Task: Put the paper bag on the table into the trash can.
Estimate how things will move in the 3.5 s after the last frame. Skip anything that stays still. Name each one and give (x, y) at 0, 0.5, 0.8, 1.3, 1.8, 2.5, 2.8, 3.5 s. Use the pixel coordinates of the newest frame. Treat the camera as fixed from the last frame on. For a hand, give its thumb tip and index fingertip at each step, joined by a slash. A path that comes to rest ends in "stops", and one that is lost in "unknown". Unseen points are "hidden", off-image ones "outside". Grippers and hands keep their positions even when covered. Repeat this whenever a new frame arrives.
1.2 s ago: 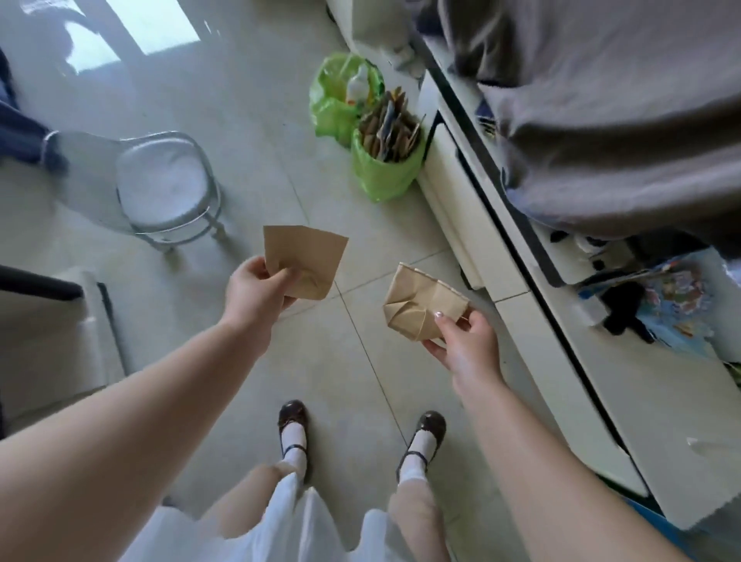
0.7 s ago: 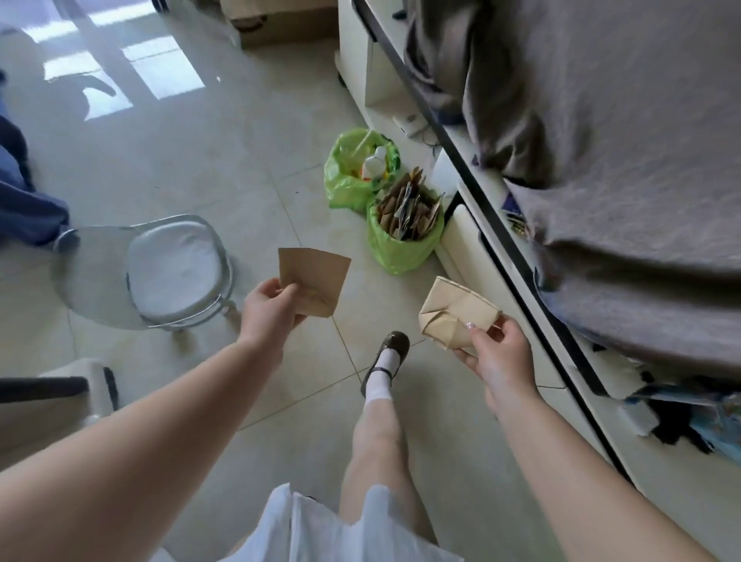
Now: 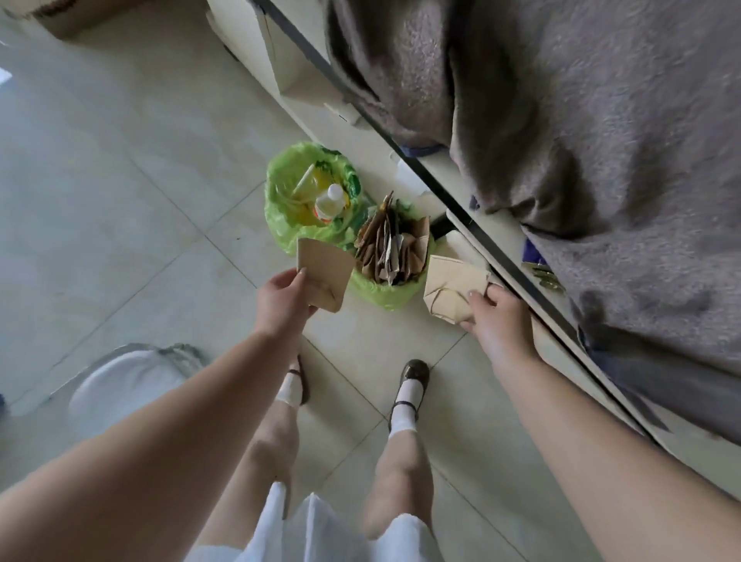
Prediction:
flat folded brown paper bag: (325, 272) (338, 223) (350, 217) (364, 219) (361, 223) (361, 238) (375, 232) (373, 237)
creased folded tan paper bag: (455, 289) (419, 272) (408, 259) (399, 249) (398, 247) (398, 248) (398, 250) (401, 257)
left hand: (304, 272)/(318, 271) (325, 224)/(337, 227) (340, 218)/(351, 221) (360, 217)/(365, 225) (355, 230)/(359, 237) (357, 248)/(355, 256) (374, 238)/(372, 252) (380, 248)/(374, 238)
right hand: (469, 291)/(461, 304) (431, 272)/(430, 288) (419, 258)/(421, 272) (406, 245)/(407, 256) (407, 252)/(404, 260) (406, 254)/(403, 261) (395, 255)/(397, 263) (396, 258)/(407, 243)

